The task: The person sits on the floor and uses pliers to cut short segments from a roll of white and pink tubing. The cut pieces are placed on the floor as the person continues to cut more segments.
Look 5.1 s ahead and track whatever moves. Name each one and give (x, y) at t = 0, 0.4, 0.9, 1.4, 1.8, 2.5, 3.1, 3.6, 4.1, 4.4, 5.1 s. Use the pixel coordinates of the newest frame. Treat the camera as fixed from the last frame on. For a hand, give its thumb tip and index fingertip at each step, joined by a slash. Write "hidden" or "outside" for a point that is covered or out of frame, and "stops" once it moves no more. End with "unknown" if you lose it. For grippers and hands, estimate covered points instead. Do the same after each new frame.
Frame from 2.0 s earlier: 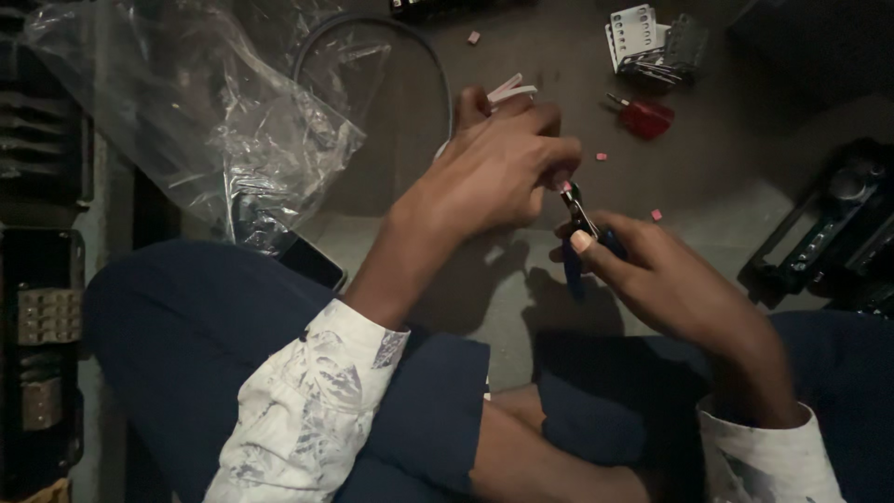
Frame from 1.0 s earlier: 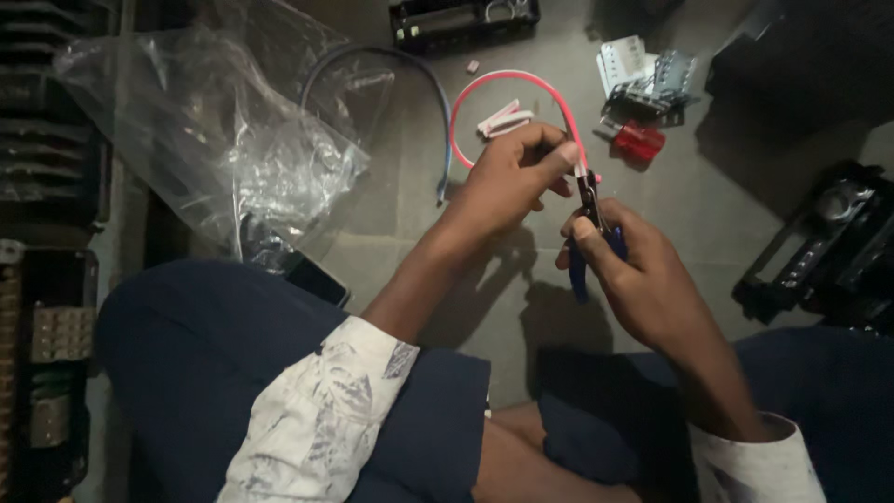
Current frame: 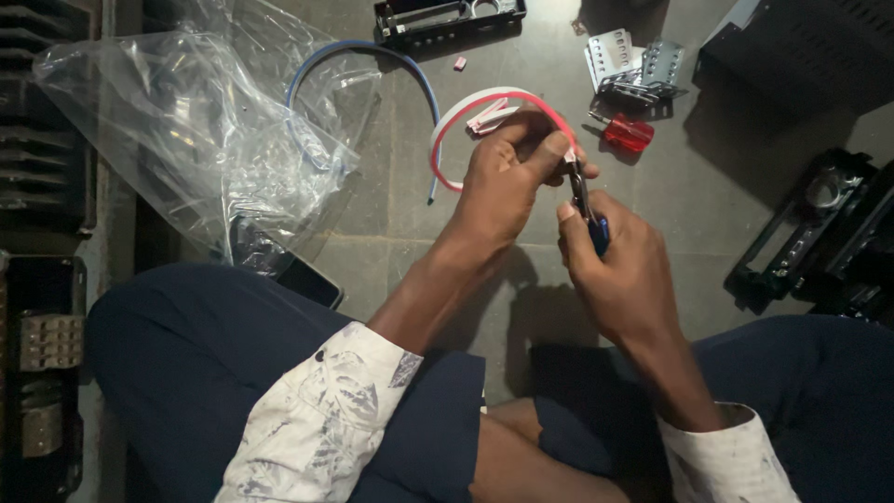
blue-handled pliers: (587, 212) (575, 215) (575, 212) (575, 215) (579, 216) (583, 235) (573, 239) (571, 245) (575, 235) (585, 228) (630, 242)
long pink and white tubing: (489, 95) (491, 85) (502, 97) (494, 93) (466, 58) (463, 253) (413, 162) (415, 161) (546, 192) (489, 250) (419, 203)
left hand: (562, 139)/(572, 145) (567, 136)/(575, 138) (573, 142)/(578, 144) (568, 136)/(577, 142) (545, 133)/(523, 137) (560, 201)/(559, 191) (530, 203)/(545, 192) (517, 201)/(531, 204) (545, 196)/(540, 184) (570, 187)/(566, 178) (598, 217)/(580, 192)
right hand: (568, 213)/(574, 248) (559, 226)/(551, 219) (562, 223)/(556, 232) (551, 212)/(550, 244) (564, 224)/(579, 219) (572, 255)/(571, 238) (561, 257)/(558, 245) (566, 268)/(576, 272) (542, 234)/(556, 261) (549, 221)/(550, 259) (590, 253)/(604, 293)

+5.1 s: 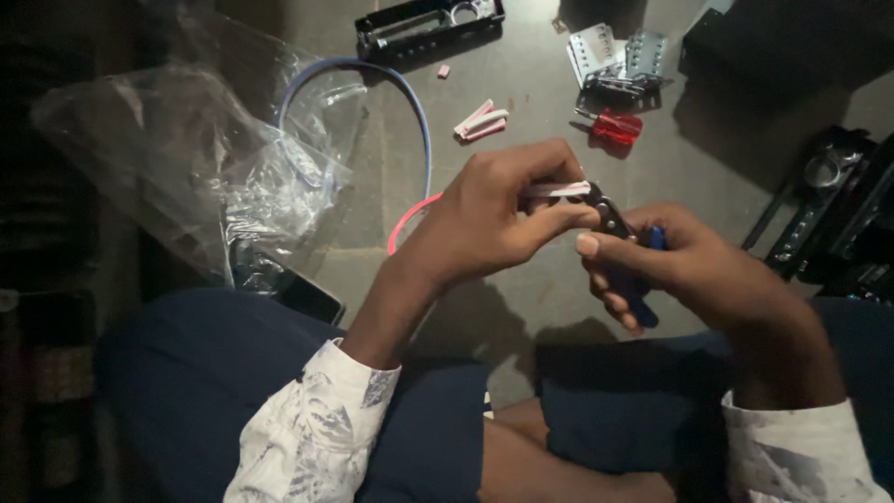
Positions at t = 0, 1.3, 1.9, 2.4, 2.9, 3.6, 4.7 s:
blue-handled pliers: (623, 238) (629, 176) (622, 186) (627, 190) (639, 191) (636, 184) (633, 174)
long pink and white tubing: (409, 214) (581, 159) (536, 296) (516, 280) (578, 170) stops
left hand: (587, 216)/(568, 191) (567, 164)/(571, 151) (568, 168)/(571, 166) (558, 167)/(560, 130) (574, 175)/(565, 175) (569, 184)/(561, 186) (584, 178)/(568, 181)
right hand: (584, 252)/(602, 290) (630, 149)/(600, 170) (590, 167)/(571, 175) (589, 173)/(583, 165) (597, 174)/(596, 163) (602, 178)/(586, 169) (602, 168)/(593, 162)

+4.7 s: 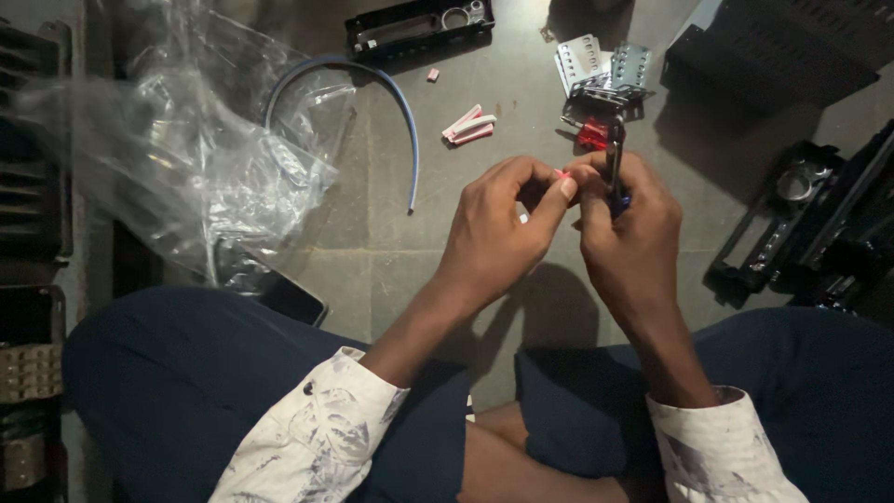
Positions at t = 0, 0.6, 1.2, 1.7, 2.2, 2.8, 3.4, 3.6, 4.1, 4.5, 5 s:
blue-handled pliers: (616, 182) (612, 181) (625, 181) (632, 186) (619, 185) (575, 204) (571, 212) (575, 212) (581, 209) (564, 206) (571, 213)
long pink and white tubing: (559, 176) (545, 159) (579, 182) (523, 292) (507, 278) (491, 271) (486, 273) (490, 272) (496, 273) (486, 269) (475, 276)
left hand: (569, 184)/(553, 187) (553, 178)/(551, 177) (589, 184)/(566, 187) (584, 181)/(572, 169) (564, 165)/(558, 171) (547, 161)/(543, 169) (555, 170)/(552, 178) (557, 171)/(553, 179) (552, 166)/(555, 176) (551, 170)/(548, 178) (549, 179)/(547, 188)
right hand: (587, 175)/(578, 169) (564, 180)/(565, 169) (595, 181)/(600, 178) (602, 173)/(591, 174) (592, 195)/(582, 173) (560, 217)/(564, 190) (554, 216)/(561, 184) (551, 215)/(560, 191) (551, 207)/(567, 202) (552, 224)/(560, 174) (547, 220)/(565, 201)

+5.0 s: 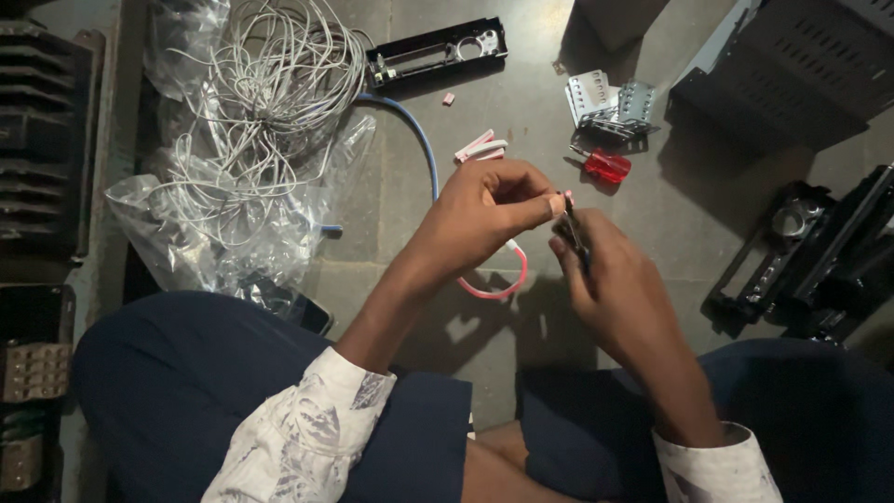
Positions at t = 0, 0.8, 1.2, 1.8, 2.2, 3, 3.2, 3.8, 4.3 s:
blue-handled pliers: (577, 238) (571, 232) (579, 231) (603, 239) (676, 205) (668, 224) (650, 233) (649, 245) (649, 245)
long pink and white tubing: (482, 293) (488, 298) (483, 304) (461, 338) (486, 328) (540, 258) (537, 257) (540, 212) (544, 219)
left hand: (558, 204)/(556, 212) (560, 203)/(558, 209) (559, 208)/(554, 220) (586, 213)/(546, 209) (570, 189)/(520, 191) (575, 192)/(590, 184) (574, 193)/(587, 186) (584, 210)/(593, 196) (598, 218)/(603, 203)
right hand: (553, 243)/(571, 225) (562, 244)/(562, 215) (560, 247)/(569, 220) (577, 241)/(581, 237) (661, 174)/(646, 198) (654, 237)/(672, 214) (639, 251)/(661, 222) (641, 212)/(627, 201) (619, 223)/(620, 207)

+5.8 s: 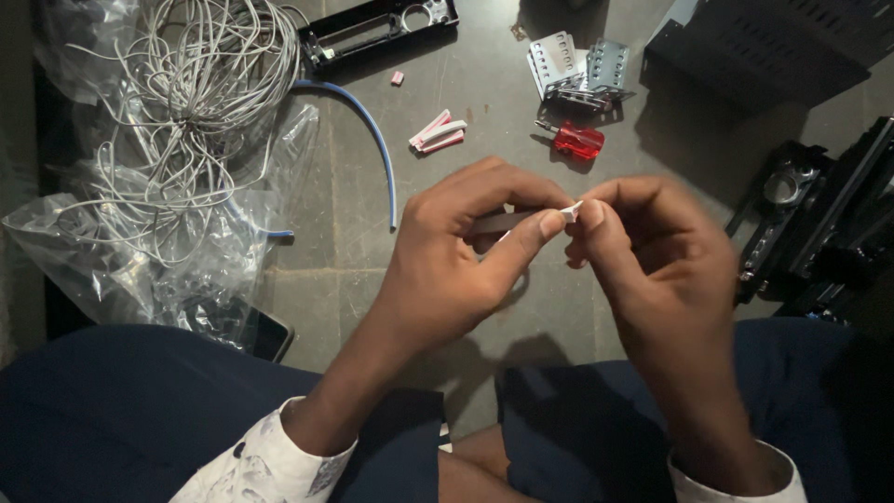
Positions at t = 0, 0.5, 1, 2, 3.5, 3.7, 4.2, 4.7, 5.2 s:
long pink and white tubing: (503, 221) (496, 221) (505, 228) (491, 290) (531, 279) (528, 285) (561, 206) (561, 226) (544, 239)
short pink and white tubing piece: (443, 131) (443, 131) (443, 131) (443, 131) (551, 183) (547, 179) (535, 163) stops
left hand: (556, 223)/(567, 211) (548, 214)/(555, 204) (545, 228)/(548, 226) (538, 205)/(541, 188) (524, 152)/(543, 183) (531, 160)/(537, 188) (527, 155)/(542, 151) (534, 167)/(558, 157) (540, 168)/(551, 158)
right hand: (584, 210)/(581, 208) (595, 208)/(570, 211) (589, 211)/(568, 221) (519, 239)/(506, 229) (581, 189)/(564, 185) (574, 185)/(560, 185) (552, 202)/(560, 170) (552, 202)/(561, 163) (550, 204)/(550, 167)

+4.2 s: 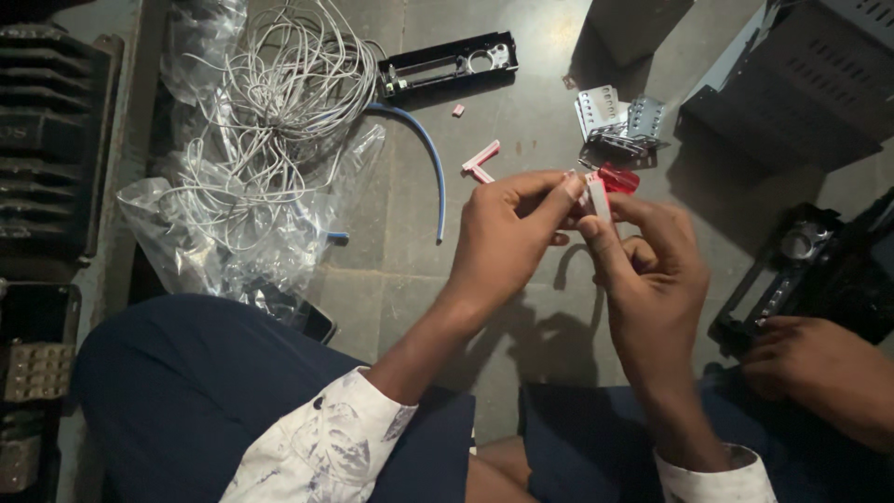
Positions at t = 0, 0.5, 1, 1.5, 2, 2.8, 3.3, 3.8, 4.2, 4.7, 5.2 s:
blue-handled pliers: (669, 261) (669, 261) (669, 261) (669, 261) (669, 261) (669, 261) (669, 261) (652, 261) (626, 259) (586, 255) (583, 251)
long pink and white tubing: (601, 231) (599, 249) (582, 259) (592, 224) (618, 203) (695, 178) (642, 135) (571, 63) (569, 48) (588, 86) (615, 172)
short pink and white tubing piece: (580, 191) (588, 193) (587, 194) (585, 195) (594, 199) (579, 227) (544, 243) hidden hidden hidden hidden
left hand: (574, 184)/(585, 183) (581, 194)/(600, 189) (587, 195)/(595, 188) (583, 192)/(593, 180) (591, 202)/(604, 182) (589, 229)/(578, 216) (548, 242)/(535, 258) (529, 191)/(526, 211) (537, 180)/(541, 191) (536, 191)/(542, 185) (545, 209)/(541, 198)
right hand: (593, 226)/(602, 200) (593, 227)/(604, 194) (591, 228)/(594, 196) (594, 227)/(592, 208) (603, 226)/(610, 216) (595, 250)/(602, 223) (565, 270)/(557, 244) (637, 286)/(663, 228) (612, 268)/(624, 246) (559, 263)/(553, 242) (565, 261)/(571, 250)

